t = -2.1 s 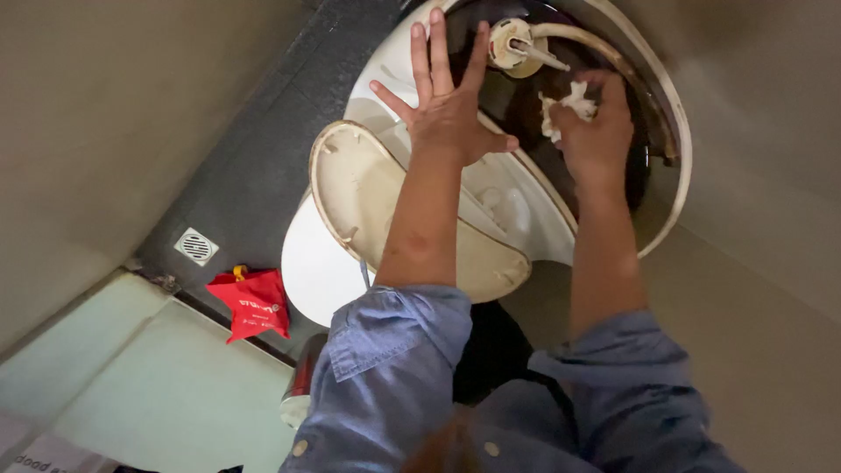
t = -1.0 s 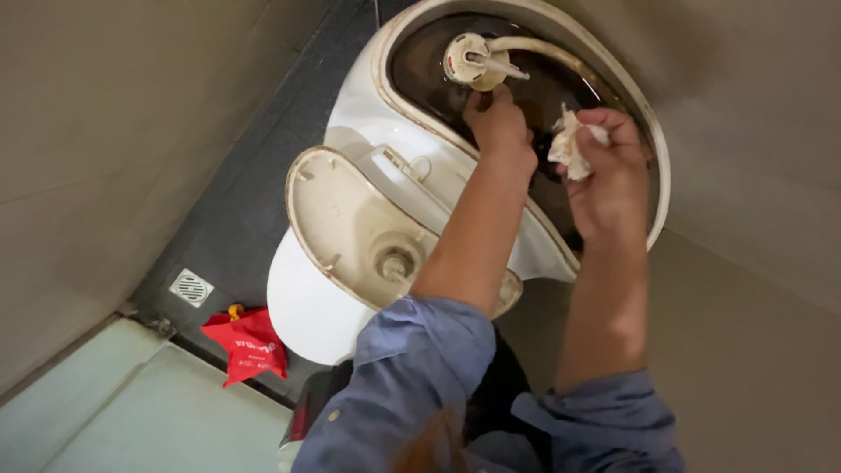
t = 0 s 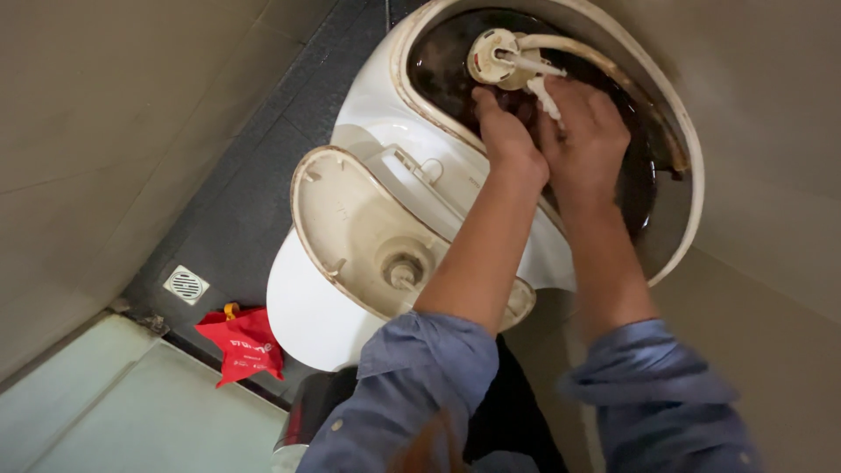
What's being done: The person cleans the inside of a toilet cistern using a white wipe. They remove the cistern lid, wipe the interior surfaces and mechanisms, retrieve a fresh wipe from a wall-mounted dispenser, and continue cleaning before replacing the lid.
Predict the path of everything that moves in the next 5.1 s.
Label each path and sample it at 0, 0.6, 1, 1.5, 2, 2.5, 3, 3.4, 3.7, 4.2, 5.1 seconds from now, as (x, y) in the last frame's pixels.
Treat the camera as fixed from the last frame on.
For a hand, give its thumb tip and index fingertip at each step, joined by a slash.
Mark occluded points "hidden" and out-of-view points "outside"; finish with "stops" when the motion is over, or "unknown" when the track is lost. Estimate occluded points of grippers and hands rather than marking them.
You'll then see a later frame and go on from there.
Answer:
crumpled white wipe: (544, 97) (537, 94) (532, 92) (525, 90) (669, 128) (790, 195) (623, 72) (642, 120) (711, 192) (703, 250) (602, 278)
left hand: (477, 86)/(508, 74) (474, 93)/(507, 68) (477, 99)/(512, 73) (489, 106)/(527, 82) (588, 105)/(586, 90) (615, 79)/(608, 81) (596, 93)/(608, 93) (597, 94)/(602, 96) (600, 87)/(605, 93) (620, 139)/(620, 116) (556, 270)/(573, 238)
right hand: (549, 107)/(552, 79) (526, 91)/(524, 61) (521, 111)/(515, 89) (540, 127)/(529, 101) (670, 149)/(684, 132) (780, 200)/(803, 189) (622, 92)/(631, 71) (646, 139)/(646, 127) (698, 200)/(708, 187) (717, 250)/(723, 225) (606, 294)/(610, 266)

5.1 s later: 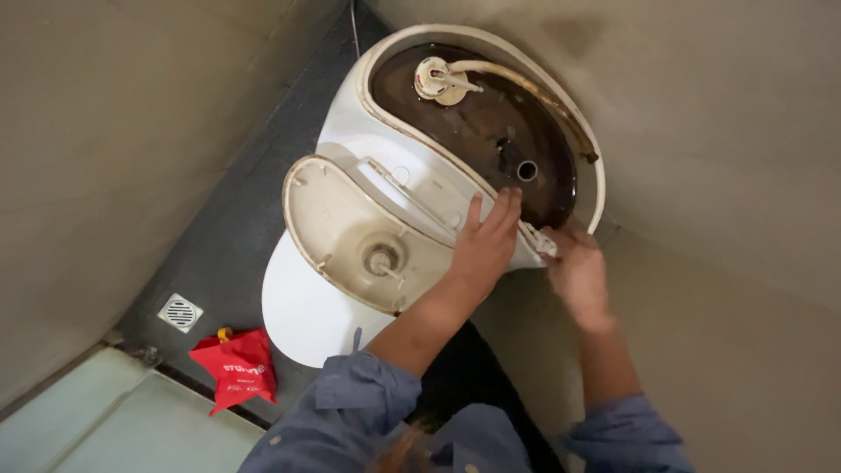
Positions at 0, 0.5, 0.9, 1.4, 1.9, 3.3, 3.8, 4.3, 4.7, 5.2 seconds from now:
crumpled white wipe: (540, 240) (496, 72) (544, 104) (578, 260) (484, 183) (394, 232) (219, 392) outside outside outside
ceramic cistern lid: (376, 244) (376, 244) (376, 244) (376, 244) (376, 244) (357, 256) (326, 290) (326, 290) (326, 290) hidden
left hand: (502, 235)/(512, 208) (499, 182)/(485, 127) (501, 181)/(489, 127) (499, 182)/(483, 127) (463, 183)/(445, 136) (332, 287)/(327, 267) (214, 452)/(160, 424) outside outside outside
right hand: (545, 254)/(544, 230) (508, 85)/(495, 53) (557, 120)/(546, 98) (581, 270)/(574, 247) (495, 204)/(478, 180) (390, 226)/(384, 210) (262, 370)/(236, 336) outside outside outside

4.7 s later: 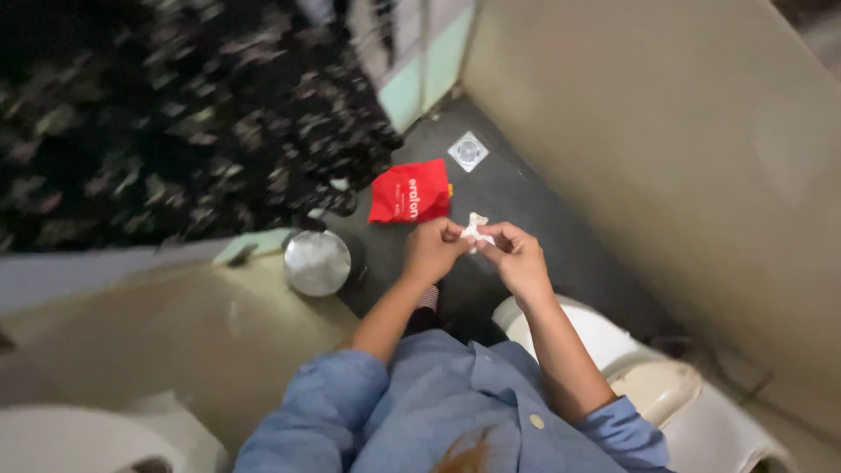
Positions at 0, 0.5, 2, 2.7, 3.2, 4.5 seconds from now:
crumpled white wipe: (476, 231) (438, 209) (365, 273) (379, 287) (373, 293) (348, 279)
left hand: (472, 239)/(462, 235) (425, 204)/(437, 207) (354, 343)/(350, 343) (352, 323)/(339, 320) (357, 322)/(335, 320) (360, 324)/(344, 319)
right hand: (479, 244)/(477, 232) (436, 221)/(431, 196) (369, 281)/(363, 267) (381, 290)/(384, 287) (370, 291)/(376, 285) (344, 279)/(353, 272)

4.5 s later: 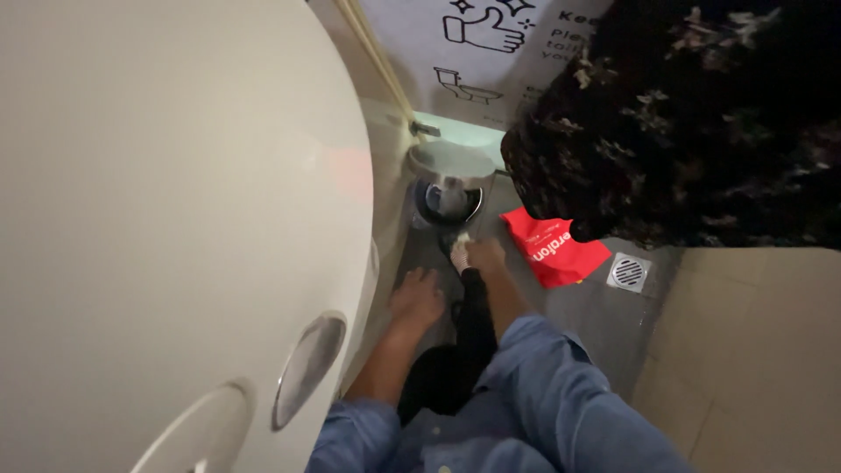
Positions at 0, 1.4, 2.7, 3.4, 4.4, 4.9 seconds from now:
crumpled white wipe: hidden hidden (458, 306) (464, 319) (429, 308) (460, 265)
left hand: (437, 293)/(430, 271) (382, 229)/(380, 203) (410, 268)/(405, 254) (478, 329)/(434, 322) (434, 329)/(400, 309) (428, 239)/(456, 214)
right hand: (461, 242)/(470, 245) (399, 284)/(394, 224) (473, 307)/(492, 292) (470, 307)/(447, 299) (435, 292)/(426, 295) (480, 293)/(428, 270)

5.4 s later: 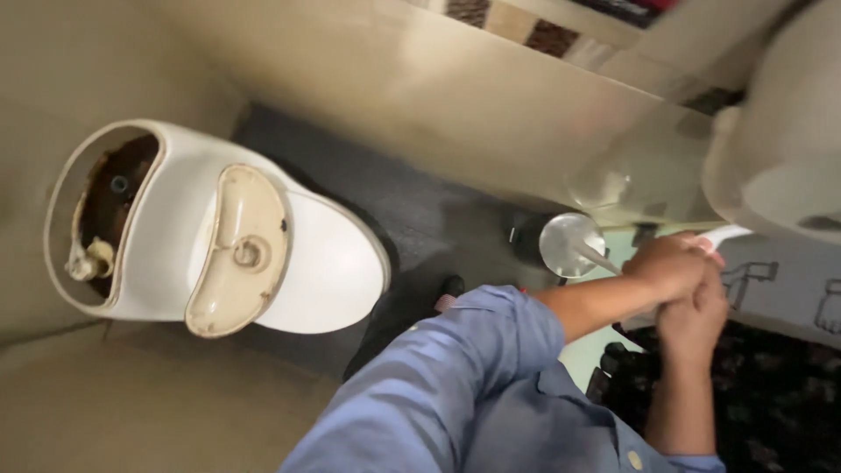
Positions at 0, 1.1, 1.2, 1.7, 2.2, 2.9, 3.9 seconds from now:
crumpled white wipe: (690, 250) (357, 229) (345, 237) (327, 195) (278, 199) (280, 202) (296, 210)
left hand: (710, 251)/(718, 264) (353, 217)/(364, 213) (334, 229)/(344, 224) (332, 201)/(336, 194) (302, 244)/(318, 240) (303, 240)/(316, 234) (297, 238)/(312, 232)
right hand: (677, 271)/(682, 257) (343, 243)/(342, 204) (335, 235)/(335, 215) (307, 201)/(284, 200) (280, 202)/(267, 200) (281, 207)/(273, 205) (289, 217)/(290, 211)

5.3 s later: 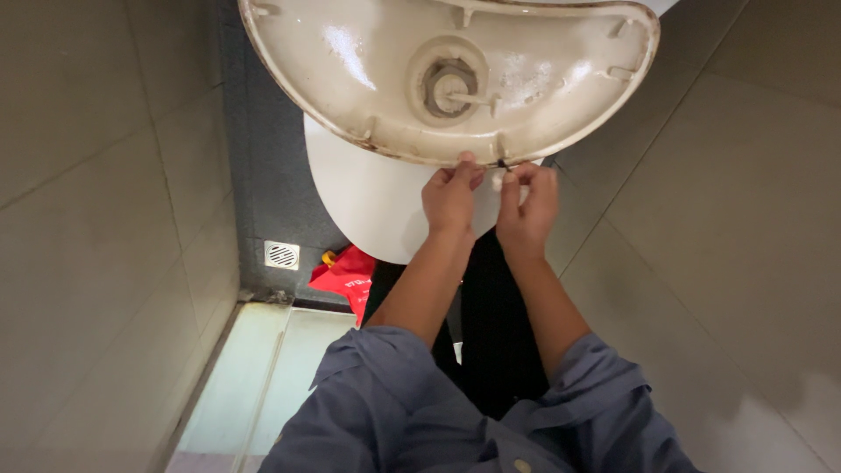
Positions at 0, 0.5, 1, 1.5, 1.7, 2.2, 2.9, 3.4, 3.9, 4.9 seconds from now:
crumpled white wipe: (510, 187) (511, 189) (369, 151) (389, 141) (391, 143) (411, 202) (286, 113) (295, 49) (309, 102) outside
ceramic cistern lid: (449, 79) (445, 75) (440, 83) (418, 83) (418, 78) (404, 81) (382, 77) (375, 80) (371, 84) (383, 86)
left hand: (468, 154)/(474, 169) (471, 155)/(479, 166) (345, 139)/(374, 133) (344, 115)/(352, 114) (347, 115)/(352, 114) (342, 113)/(330, 99) (345, 128)/(306, 103) (335, 121)/(277, 80) (299, 106)/(273, 75) (330, 119)/(295, 93)
right hand: (511, 173)/(515, 174) (524, 173)/(527, 175) (372, 158)/(365, 138) (405, 163)/(382, 149) (402, 164)/(383, 155) (427, 208)/(405, 203) (308, 117)/(280, 115) (323, 75)/(285, 56) (333, 102)/(291, 95) (326, 11)/(286, 14)

